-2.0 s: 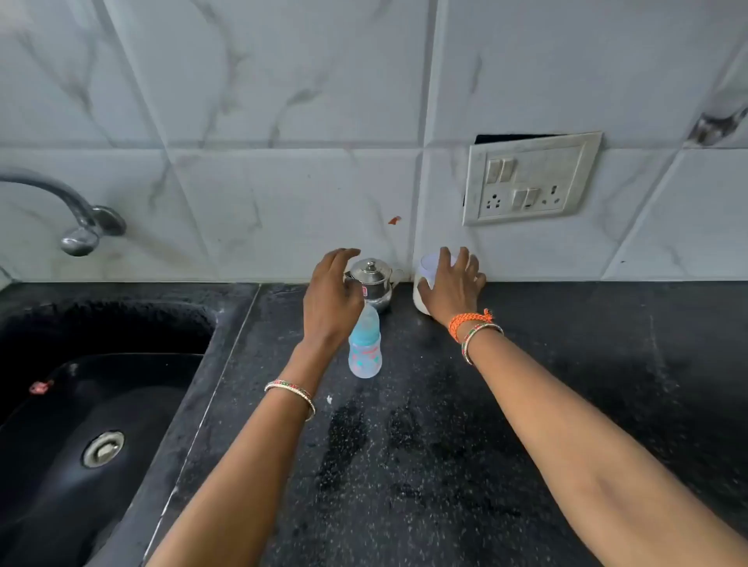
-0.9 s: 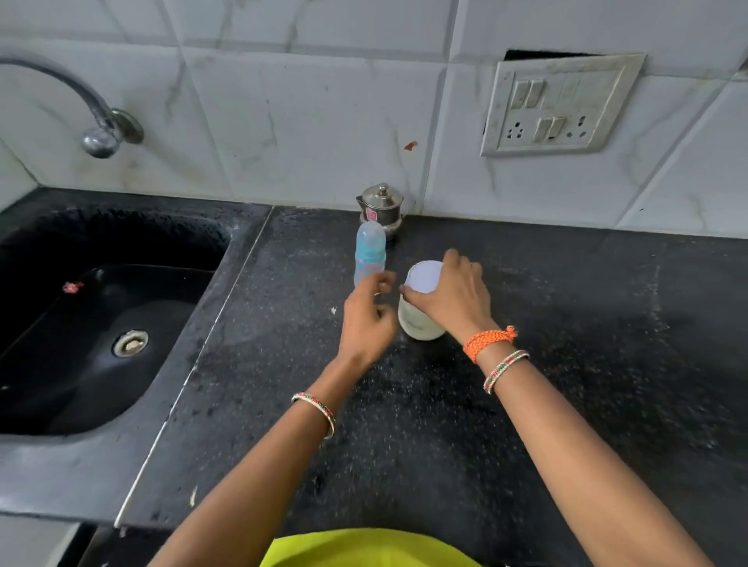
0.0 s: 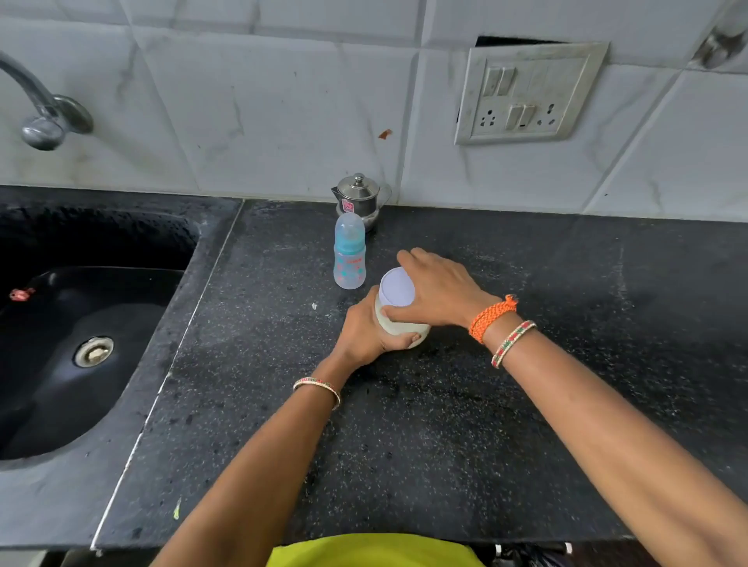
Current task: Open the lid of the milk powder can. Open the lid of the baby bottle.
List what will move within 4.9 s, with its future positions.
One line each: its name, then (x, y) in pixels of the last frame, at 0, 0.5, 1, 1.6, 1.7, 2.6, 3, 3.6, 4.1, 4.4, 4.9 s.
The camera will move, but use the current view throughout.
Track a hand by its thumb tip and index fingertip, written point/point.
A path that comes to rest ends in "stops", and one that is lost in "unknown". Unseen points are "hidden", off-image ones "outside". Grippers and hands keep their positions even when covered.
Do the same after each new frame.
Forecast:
clear milk powder jar: (402, 321) (405, 314) (407, 312) (416, 297) (418, 288) (421, 269) stops
round lavender jar lid: (400, 286) (400, 279) (399, 279) (411, 269) (419, 258) (436, 329) (434, 335) stops
printed baby bottle: (349, 270) (349, 270) (349, 270) (349, 270) (349, 270) (349, 270) (351, 266) (326, 278) (309, 324) (308, 322) (307, 318)
clear dome bottle cap: (349, 227) (349, 227) (349, 227) (349, 227) (349, 227) (349, 227) (350, 226) (330, 233) (308, 283) (285, 272) (336, 448)
teal bottle ring with nipple: (349, 246) (349, 246) (349, 246) (349, 246) (349, 246) (349, 246) (349, 243) (329, 256) (306, 300) (303, 295) (298, 276)
left hand: (419, 337)/(395, 285) (421, 335)/(405, 295) (425, 331)/(405, 292) (431, 316)/(406, 274) (433, 308)/(406, 268) (400, 315)/(392, 276) (351, 275)/(356, 272) (342, 269)/(324, 246) (323, 315)/(304, 291) (321, 317)/(298, 292) (314, 313)/(300, 294)
right hand: (382, 310)/(400, 267) (375, 290)/(413, 265) (377, 293)/(402, 266) (408, 290)/(395, 250) (421, 282)/(398, 243) (415, 342)/(435, 348) (421, 280)/(425, 291) (314, 241)/(323, 226) (312, 299)/(285, 295) (322, 250)/(317, 241) (278, 313)/(285, 322)

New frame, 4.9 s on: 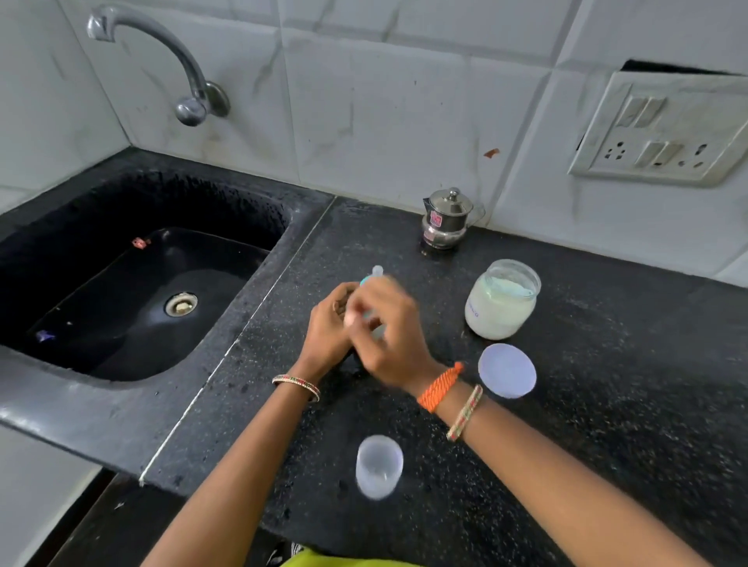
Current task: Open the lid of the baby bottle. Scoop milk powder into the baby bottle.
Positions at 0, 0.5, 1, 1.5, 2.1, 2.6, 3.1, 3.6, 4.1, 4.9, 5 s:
printed baby bottle: (372, 321) (376, 321) (376, 321) (375, 325) (374, 322) (374, 321) (374, 318) (346, 318) (346, 331) stops
clear dome bottle cap: (379, 466) (398, 350) (410, 280) hidden hidden (406, 295) stops
teal bottle ring with nipple: (373, 278) (379, 289) (378, 289) (372, 286) (376, 293) (373, 290) (374, 277) (403, 315) (398, 344) stops
left hand: (382, 319)/(372, 296) (390, 320)/(373, 286) (390, 318)/(374, 286) (390, 318)/(376, 295) (390, 324)/(381, 302) (387, 325)/(380, 297) (387, 325)/(382, 294) (362, 330)/(352, 297) (366, 328)/(326, 270) (470, 303)/(473, 270) (466, 307)/(470, 273)
right hand: (351, 309)/(355, 320) (372, 406)/(389, 408) (401, 280)/(404, 276) (349, 286)/(379, 268) (373, 309)/(365, 296) (377, 292)/(358, 287) (382, 283)/(359, 284) (395, 325)/(405, 308) (408, 317)/(415, 295) (531, 273)/(536, 270) (535, 266)/(534, 268)

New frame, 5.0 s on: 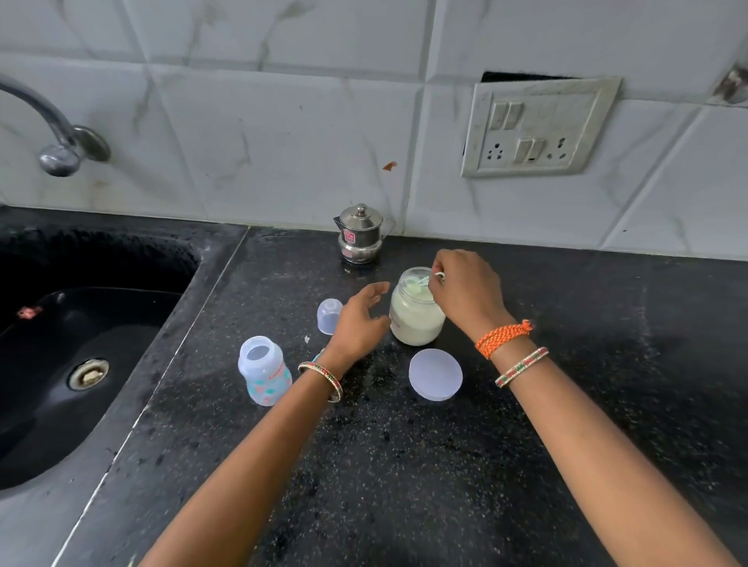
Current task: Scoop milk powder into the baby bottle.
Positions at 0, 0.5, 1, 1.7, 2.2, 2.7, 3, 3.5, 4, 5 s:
printed baby bottle: (264, 372) (264, 372) (264, 372) (264, 372) (264, 372) (263, 374) (264, 358) (276, 346) (279, 346) (276, 354)
small pale blue scoop: (422, 283) (416, 291) (434, 289) (432, 282) (302, 318) (272, 342) (284, 329) (290, 318) (289, 312) (320, 308)
left hand: (386, 320)/(385, 286) (389, 332)/(394, 293) (390, 334)/(393, 295) (365, 308)/(369, 266) (216, 331)/(227, 289) (271, 387)/(266, 347) (279, 367)/(268, 329) (289, 353)/(281, 315) (292, 353)/(279, 316) (291, 367)/(272, 333)
right hand: (438, 269)/(439, 271) (429, 287)/(421, 294) (452, 285)/(449, 288) (460, 287)/(456, 286) (334, 317)/(331, 318) (300, 334)/(297, 337) (310, 320)/(306, 326) (329, 330)/(311, 324) (330, 328)/(312, 314) (352, 316)/(353, 311)

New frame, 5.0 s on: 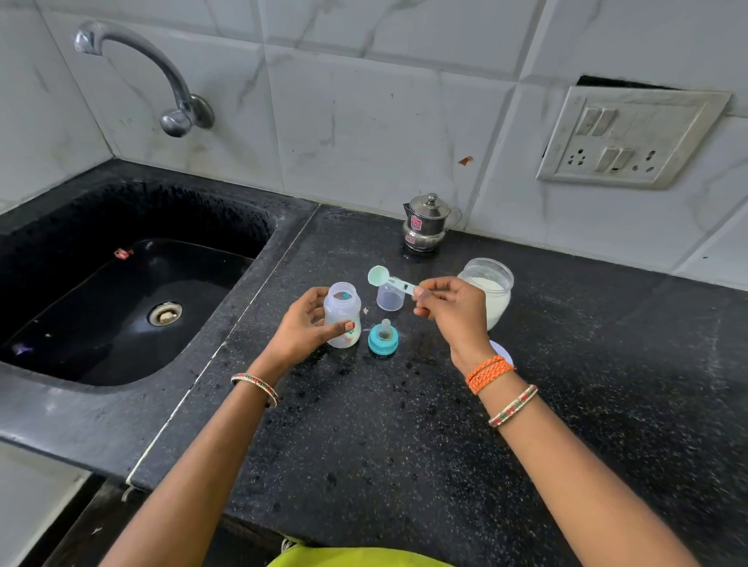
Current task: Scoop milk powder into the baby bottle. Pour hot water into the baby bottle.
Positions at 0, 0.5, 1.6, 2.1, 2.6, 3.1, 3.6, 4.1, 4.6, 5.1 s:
printed baby bottle: (342, 316) hidden (342, 315) (342, 315) (342, 315) (342, 315) (342, 315) (342, 315) (355, 300) (359, 301)
small pale blue scoop: (390, 279) (497, 263) (483, 283) (483, 283) (483, 283) (483, 283) hidden hidden hidden hidden
small lidded steel pot: (425, 223) (425, 223) (425, 223) (425, 223) (422, 219) (424, 167) (394, 251) (411, 265) (409, 255) (400, 249)
left hand: (357, 328)/(341, 296) (408, 266)/(398, 225) (417, 281)/(425, 247) (390, 202)/(404, 191) (383, 223)/(393, 214) (415, 204)/(396, 170) (380, 279)/(371, 246) (352, 321)/(320, 270) (368, 312)/(353, 284) (371, 314)/(354, 287)
right hand: (419, 291)/(421, 286) (521, 280)/(527, 271) (499, 266)/(501, 261) (460, 221)/(473, 214) (430, 230)/(446, 225) (445, 166)/(449, 175) (382, 260)/(428, 213) (392, 277)/(433, 217) (390, 288)/(412, 215) (395, 287)/(390, 204)

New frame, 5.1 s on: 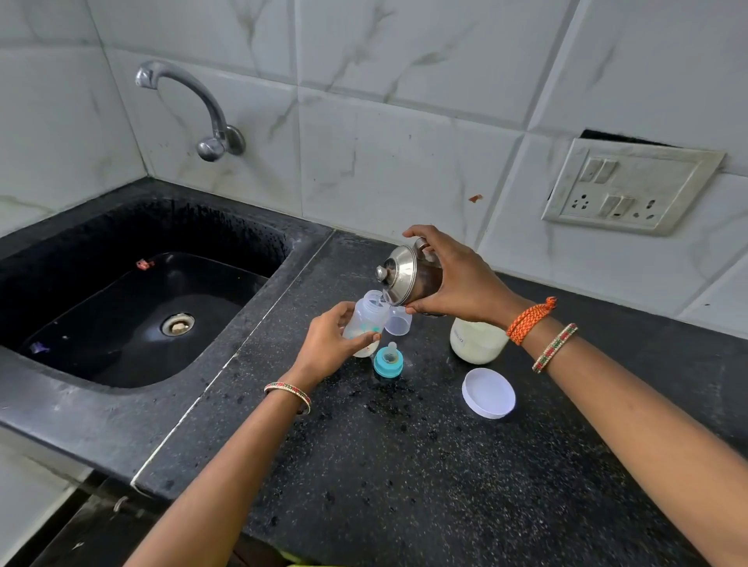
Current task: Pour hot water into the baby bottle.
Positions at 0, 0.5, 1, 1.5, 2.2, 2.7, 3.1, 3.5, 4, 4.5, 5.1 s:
printed baby bottle: (368, 323) (364, 327) (361, 333) stops
small lidded steel pot: (411, 275) (402, 276) (399, 278) (392, 279) (376, 281) (370, 281) (369, 286) (367, 284) (368, 280) stops
left hand: (379, 336)/(365, 309) (375, 341)/(363, 314) (371, 347)/(359, 320) (366, 349)/(355, 321) (367, 353)/(357, 321) (366, 355)/(356, 323) stops
right hand: (405, 310)/(404, 234) (400, 311)/(389, 235) (400, 312)/(383, 237) (398, 312)/(371, 241) (386, 306)/(349, 245) (381, 301)/(339, 245) (378, 305)/(334, 249) (377, 297)/(331, 249) (378, 299)/(338, 242) (388, 303)/(340, 236) (388, 303)/(334, 236)

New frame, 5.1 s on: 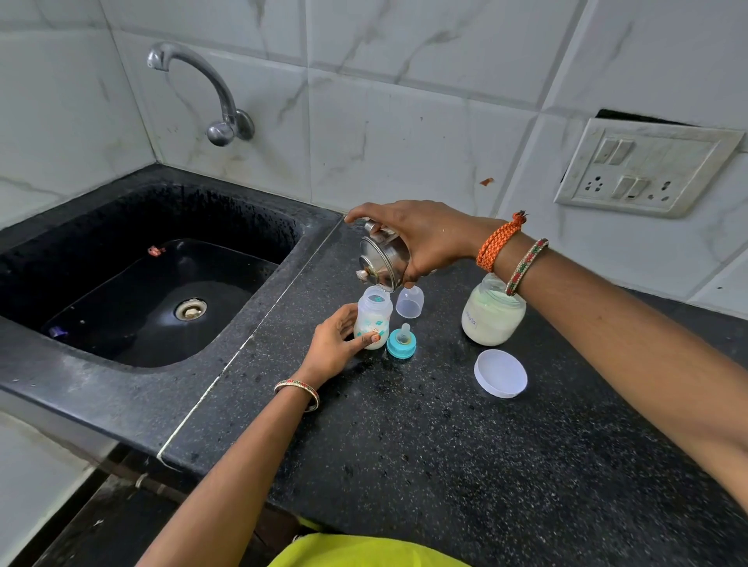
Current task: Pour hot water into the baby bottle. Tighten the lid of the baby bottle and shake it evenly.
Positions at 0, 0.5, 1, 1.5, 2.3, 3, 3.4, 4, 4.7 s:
teal bottle ring with nipple: (402, 343) (402, 343) (402, 343) (402, 343) (402, 343) (402, 343) (402, 343) (399, 341) (375, 299)
small lidded steel pot: (385, 257) (379, 262) (376, 269) (419, 267) (455, 232) (457, 249) stops
left hand: (376, 338)/(366, 309) (376, 339)/(369, 309) (376, 339)/(366, 309) (343, 323)/(354, 286) (411, 245)/(425, 231) (420, 249)/(436, 236) (395, 249)/(414, 229) (364, 329)/(372, 297) (381, 339)/(375, 306)
right hand: (404, 284)/(350, 217) (384, 283)/(333, 224) (371, 287)/(329, 232) (410, 290)/(423, 236) (450, 234)/(480, 218) (478, 245)/(488, 229) (435, 284)/(425, 279) (395, 351)/(395, 324) (374, 305)/(374, 277)

